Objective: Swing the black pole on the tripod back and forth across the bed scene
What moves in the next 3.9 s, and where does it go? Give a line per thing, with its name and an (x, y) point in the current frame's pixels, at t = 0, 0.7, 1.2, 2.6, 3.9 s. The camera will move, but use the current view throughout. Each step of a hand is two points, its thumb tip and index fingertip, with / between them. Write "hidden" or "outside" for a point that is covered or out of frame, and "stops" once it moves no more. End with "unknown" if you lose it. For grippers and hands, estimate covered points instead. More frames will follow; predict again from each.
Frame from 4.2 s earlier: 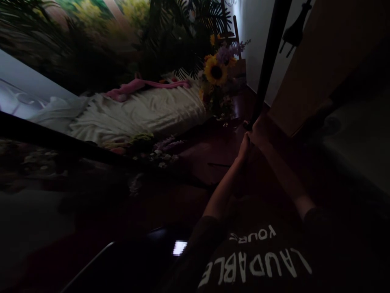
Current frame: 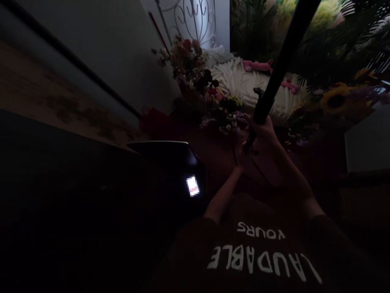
black telescopic tripod pole: (268, 98) (268, 96) (266, 98) (269, 96) (296, 105)
black telescopic tripod pole: (363, 180) (363, 180) (363, 180) (363, 180) outside
left hand: (250, 147)/(248, 142) (249, 146)/(248, 142) (249, 147)/(247, 142) (248, 148)/(247, 143) (319, 185)/(321, 177)

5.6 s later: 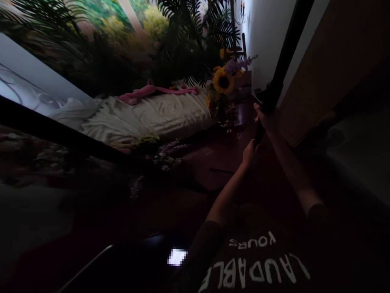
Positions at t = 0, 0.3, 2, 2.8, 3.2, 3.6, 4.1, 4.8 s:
black telescopic tripod pole: (107, 152) (107, 152) (107, 152) (91, 148) (100, 145) (106, 140) (110, 137) (128, 129)
black telescopic tripod pole: (275, 88) (274, 92) (245, 142) stops
left hand: (259, 145)/(258, 141) (259, 146)/(258, 141) (230, 170)/(232, 172) (181, 178)/(181, 174) (183, 176)/(182, 174) stops

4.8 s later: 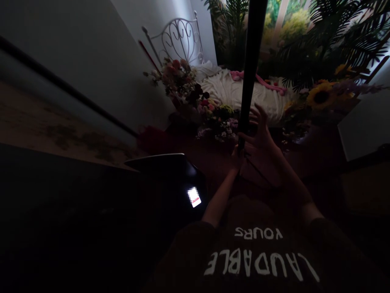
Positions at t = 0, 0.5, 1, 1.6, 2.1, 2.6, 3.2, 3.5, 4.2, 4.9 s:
black telescopic tripod pole: (247, 96) (249, 96) (248, 100) (247, 104) stops
black telescopic tripod pole: (360, 162) (360, 162) (360, 162) (360, 162) (360, 162) (360, 162) (360, 162) (360, 162) outside outside
left hand: (242, 149)/(241, 146) (244, 149)/(242, 145) (242, 148)/(242, 146) (243, 149)/(242, 146) (243, 149)/(241, 146) (242, 149)/(239, 146) (241, 150)/(240, 146) (243, 166)/(240, 164) (325, 177)/(327, 170) (323, 176)/(325, 170)
right hand: (239, 136)/(253, 109) (236, 125)/(247, 107) (237, 142)/(247, 124) (251, 164)/(246, 156) (249, 156)/(252, 147) (247, 154)/(248, 157) (251, 153)/(249, 159) (275, 171)/(273, 171) unknown

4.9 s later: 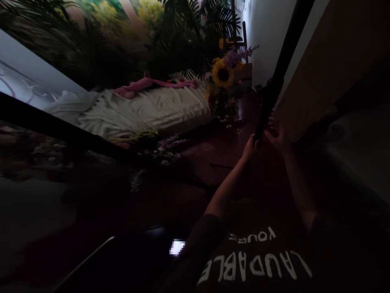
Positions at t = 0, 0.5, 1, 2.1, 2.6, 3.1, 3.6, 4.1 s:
black telescopic tripod pole: (101, 146) (101, 146) (101, 146) (101, 146) (101, 146) (101, 146) (105, 137) (113, 137)
black telescopic tripod pole: (274, 88) (276, 80) (275, 85) (273, 90) (267, 115) stops

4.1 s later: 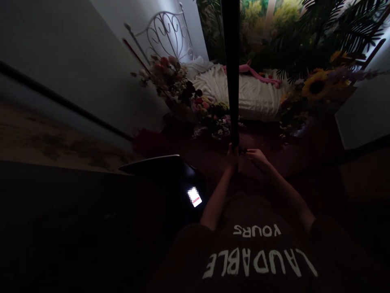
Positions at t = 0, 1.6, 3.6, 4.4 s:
black telescopic tripod pole: (233, 98) (233, 92) (249, 97) (249, 97)
black telescopic tripod pole: (356, 151) (356, 151) outside outside
left hand: (237, 146)/(234, 143) (233, 120)/(237, 121) (321, 171)/(320, 164) (322, 171)/(320, 163)
right hand: (244, 153)/(243, 151) (242, 152)/(246, 152) (333, 178)/(322, 177) (335, 174)/(333, 171)

